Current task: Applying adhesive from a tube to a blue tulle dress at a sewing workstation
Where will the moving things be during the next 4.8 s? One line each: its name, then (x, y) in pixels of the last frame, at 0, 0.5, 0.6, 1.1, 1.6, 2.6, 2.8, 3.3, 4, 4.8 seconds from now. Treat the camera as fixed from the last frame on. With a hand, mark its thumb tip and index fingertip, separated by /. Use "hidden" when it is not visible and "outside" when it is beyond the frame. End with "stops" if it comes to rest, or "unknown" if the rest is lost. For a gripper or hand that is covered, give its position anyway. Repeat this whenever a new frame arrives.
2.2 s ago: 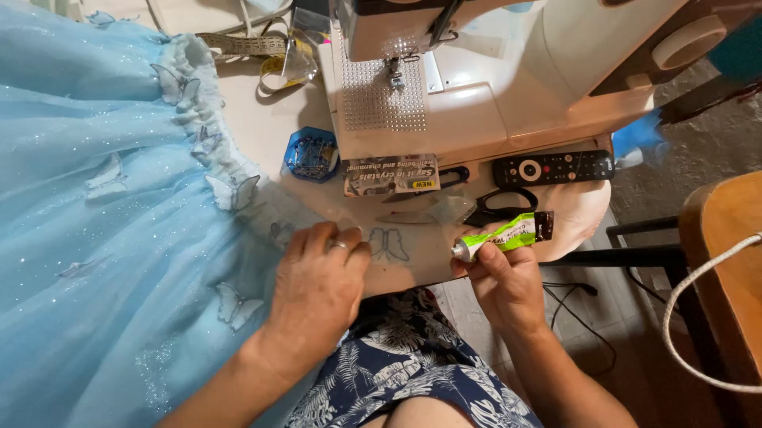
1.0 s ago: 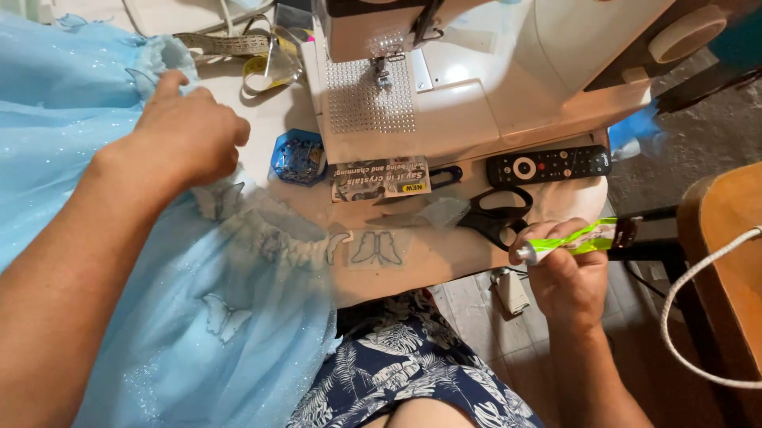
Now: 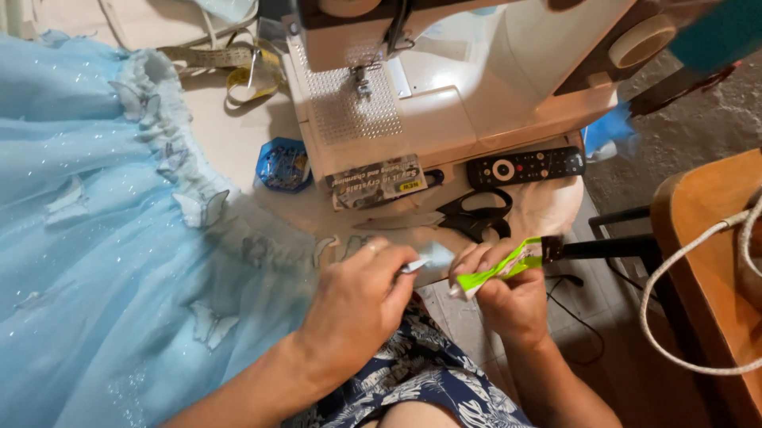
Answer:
green and white adhesive tube: (505, 266) (426, 287) (413, 292) (398, 290) (368, 285) (533, 247) (507, 252) (487, 232) (460, 115) (442, 125)
small light blue fabric scrap: (430, 259) (372, 329) (364, 332) (361, 344) (352, 337) (416, 284) (408, 273) (394, 254) stops
left hand: (413, 273)/(417, 260) (339, 338)/(361, 322) (345, 345)/(343, 318) (326, 359)/(331, 347) (326, 352)/(317, 346) (396, 286)/(393, 285) (399, 242)/(402, 236) (335, 258)/(339, 247) (363, 133)/(351, 151) (375, 132)/(379, 120)
right hand: (482, 287)/(483, 271) (396, 314)/(403, 294) (387, 321)/(392, 300) (378, 326)/(378, 313) (366, 309)/(355, 315) (533, 278)/(527, 249) (506, 274)/(496, 259) (480, 250)/(471, 237) (470, 114)/(446, 138) (445, 120)/(432, 125)

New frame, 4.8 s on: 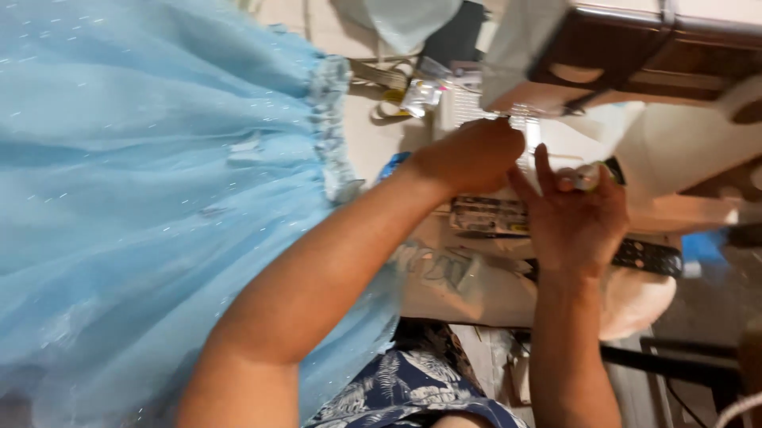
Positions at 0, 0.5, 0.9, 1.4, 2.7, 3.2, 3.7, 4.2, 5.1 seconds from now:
green and white adhesive tube: (593, 176) (569, 175) (566, 173) (568, 172) (575, 172) (591, 192) (544, 275) (379, 345) (363, 357)
left hand: (500, 168)/(505, 160) (497, 177)/(502, 169) (492, 174)/(496, 175) (495, 183)/(500, 176) (495, 179)/(497, 171) (365, 182)/(360, 186) (304, 359)/(302, 367) (299, 353)/(301, 357) (304, 353)/(308, 353)
right hand: (598, 173)/(583, 173) (575, 169)/(563, 179) (568, 164)/(562, 180) (575, 164)/(567, 180) (587, 166)/(560, 176) (599, 187)/(584, 190) (518, 283)/(526, 274) (343, 361)/(344, 345) (340, 366)/(340, 352)

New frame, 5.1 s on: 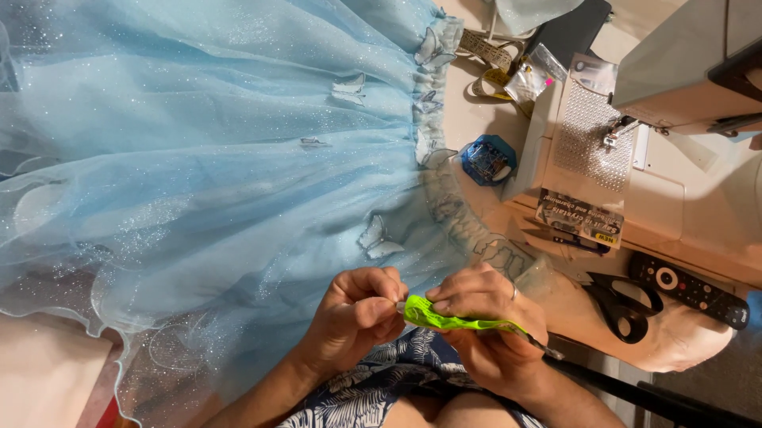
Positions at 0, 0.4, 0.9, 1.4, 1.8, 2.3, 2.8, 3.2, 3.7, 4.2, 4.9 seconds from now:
green and white adhesive tube: (470, 322) (471, 325) (503, 314) (497, 203) (481, 181) (491, 177) (492, 180) (492, 179) (493, 178) (492, 180) (503, 186)
left hand: (392, 305)/(393, 306) (393, 306)/(395, 307) (335, 297)/(317, 309) (423, 226)/(421, 227) (425, 208)/(428, 211) (435, 200)/(434, 201) (443, 199)/(441, 199) (440, 197)/(441, 197) (439, 196)/(440, 200) (436, 197)/(441, 199) (359, 220)/(362, 242)
right hand: (446, 324)/(443, 311) (446, 326)/(446, 313) (479, 320)/(473, 311) (492, 220)/(470, 206) (473, 182)/(459, 187) (486, 181)/(470, 183) (489, 188)/(471, 190) (491, 186)/(473, 194) (489, 185)/(476, 199) (491, 191)/(478, 204) (500, 202)/(472, 199)

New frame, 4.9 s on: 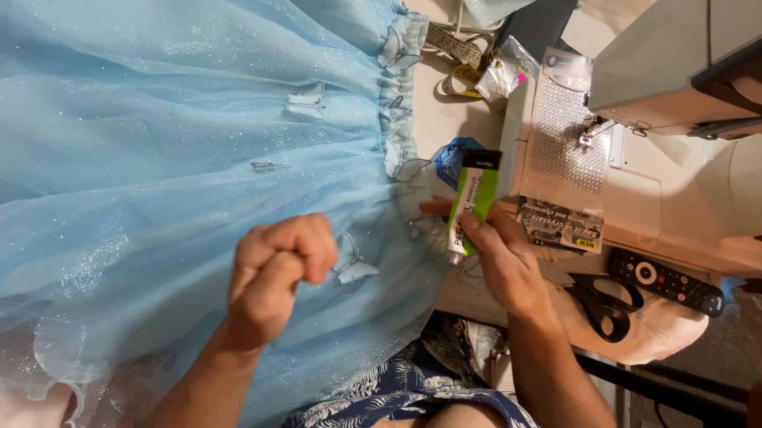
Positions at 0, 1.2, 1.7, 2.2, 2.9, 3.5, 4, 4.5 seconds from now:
green and white adhesive tube: (472, 204) (674, 326) (739, 291) (659, 213) stops
left hand: (310, 263)/(315, 289) (506, 380)/(498, 375) (592, 295)/(544, 301) (594, 184)/(578, 190) (592, 183)/(580, 188) (597, 197)/(589, 196) (597, 198)/(592, 191) (592, 195)/(590, 189)
right hand: (469, 223)/(440, 218) (675, 347)/(639, 331) (718, 308)/(701, 278) (657, 226)/(629, 203) (659, 217)/(624, 218) (654, 214)/(624, 220) (660, 215)/(624, 216) (657, 212)/(624, 205)

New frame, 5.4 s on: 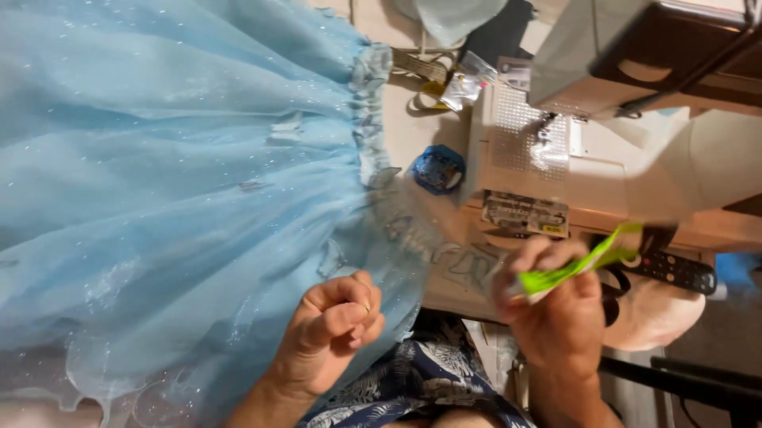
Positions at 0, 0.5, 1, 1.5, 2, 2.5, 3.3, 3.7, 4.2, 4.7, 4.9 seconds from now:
green and white adhesive tube: (577, 266) (435, 321) (431, 323) (439, 327) (435, 329) (454, 186) (424, 158) stops
left hand: (364, 313)/(362, 316) (361, 316)/(364, 317) (364, 315)/(363, 323) (363, 315)/(362, 318) (339, 312)/(324, 321) (26, 264)/(24, 257) (373, 171)/(373, 173) (368, 169)/(371, 172) (371, 177)/(368, 175) (371, 178)/(365, 176) (365, 170)/(364, 165)
right hand: (552, 279)/(544, 271) (402, 331)/(405, 315) (401, 329)/(404, 315) (406, 332)/(410, 318) (408, 336)/(408, 321) (441, 197)/(424, 176) (424, 158)/(405, 158) (424, 159)/(410, 161) (422, 161)/(406, 163) stops

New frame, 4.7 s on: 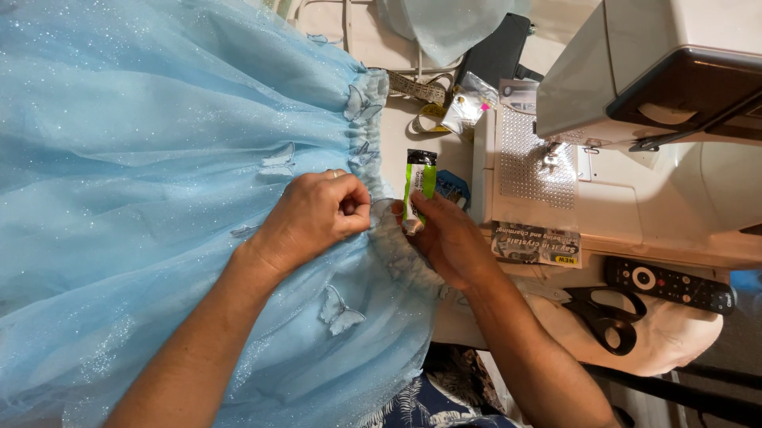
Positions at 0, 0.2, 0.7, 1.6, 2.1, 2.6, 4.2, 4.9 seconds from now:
green and white adhesive tube: (418, 188) (419, 188) (425, 191) (411, 237) (421, 246) (392, 257) hidden hidden
blue tulle dress: (190, 220) (190, 220) (190, 220) (190, 220) (176, 263) (122, 187) outside outside
left hand: (366, 210)/(360, 208) (360, 203)/(358, 198) (22, 225)/(49, 260) (87, 368)/(100, 336) outside (413, 97)/(420, 84) unknown
right hand: (418, 192)/(400, 194) (416, 191)/(399, 194) (423, 197)/(405, 193) (411, 256)/(406, 253) (423, 260)/(393, 262) (395, 270)/(379, 268) unknown

